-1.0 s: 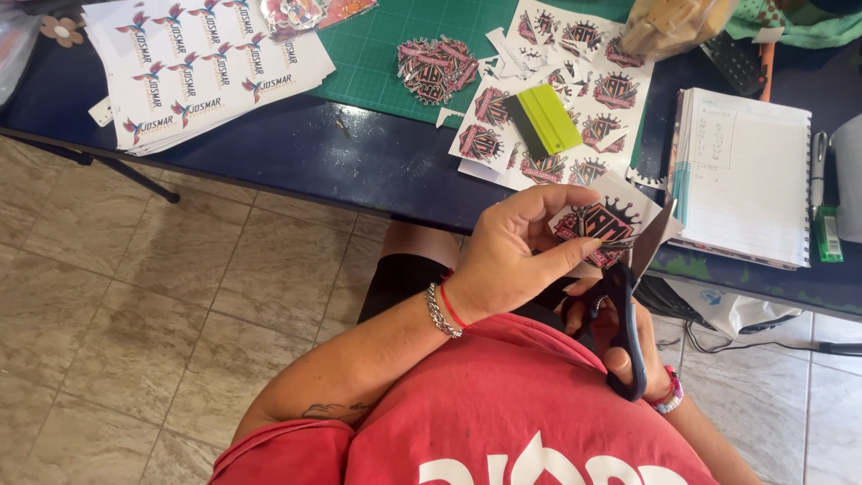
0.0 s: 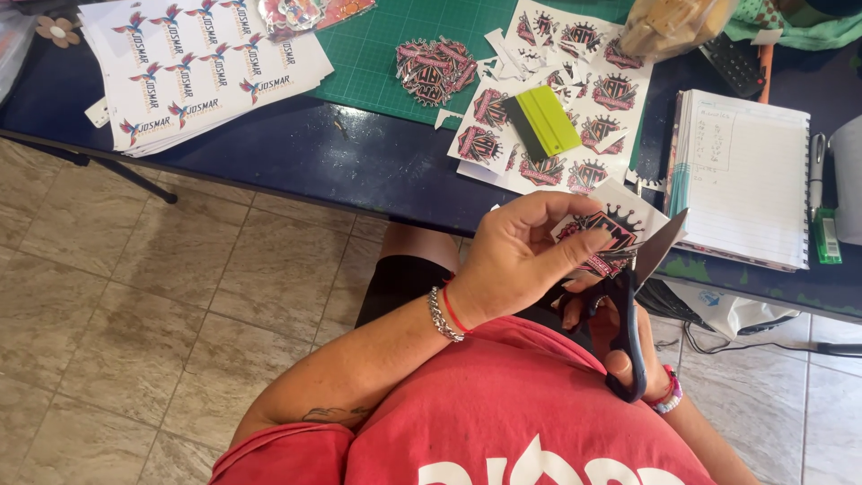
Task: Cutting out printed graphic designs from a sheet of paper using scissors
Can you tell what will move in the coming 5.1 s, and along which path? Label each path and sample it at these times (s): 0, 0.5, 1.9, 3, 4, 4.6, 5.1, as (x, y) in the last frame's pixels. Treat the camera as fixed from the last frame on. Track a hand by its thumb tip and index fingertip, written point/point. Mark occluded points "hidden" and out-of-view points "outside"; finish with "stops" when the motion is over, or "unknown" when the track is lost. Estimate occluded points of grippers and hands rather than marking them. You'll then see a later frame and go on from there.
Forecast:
dark-handled scissors: (626, 290) (627, 290) (624, 255) (595, 282) (590, 283) (591, 279) (597, 267)
paper piece with pink and black crown design: (607, 233) (610, 240) (606, 211) (551, 215) (546, 214) (545, 215) (541, 207)
left hand: (597, 241)/(596, 210) (602, 238)/(595, 205) (599, 208)/(577, 187) (567, 228)/(569, 196) (559, 230)/(561, 198) (562, 232)/(561, 199) (560, 216)/(560, 183)
right hand: (621, 368)/(573, 290) (623, 371)/(576, 289) (591, 305)/(582, 273) (598, 346)/(553, 283) (588, 345)/(554, 296) (589, 343)/(566, 321) (581, 330)/(568, 306)

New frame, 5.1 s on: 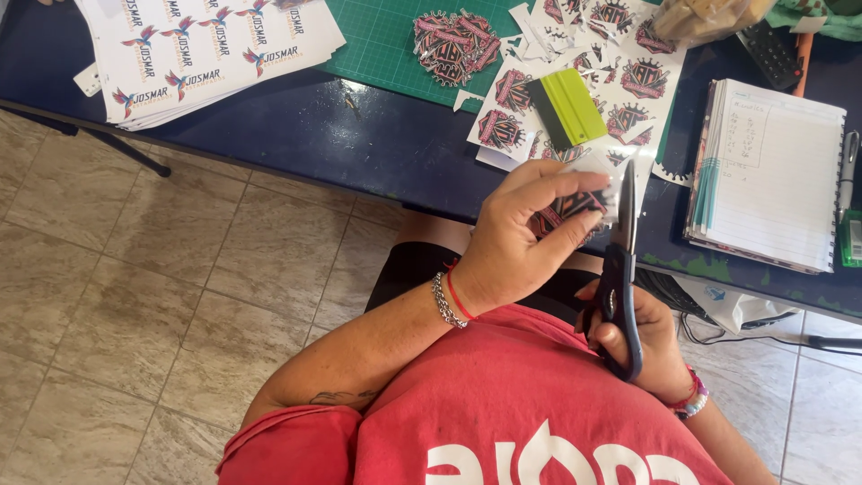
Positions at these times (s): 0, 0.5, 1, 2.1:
dark-handled scissors: (621, 265) (599, 287) (608, 296) (604, 298)
paper piece with pink and black crown design: (575, 205) (576, 190) (591, 208) (592, 225)
left hand: (595, 215)/(599, 180) (583, 204)/(563, 154) (575, 240)/(591, 188) (573, 253)/(597, 203)
right hand: (602, 330)/(587, 303) (611, 359)/(555, 290) (634, 374)/(573, 315) (630, 379)/(567, 317)

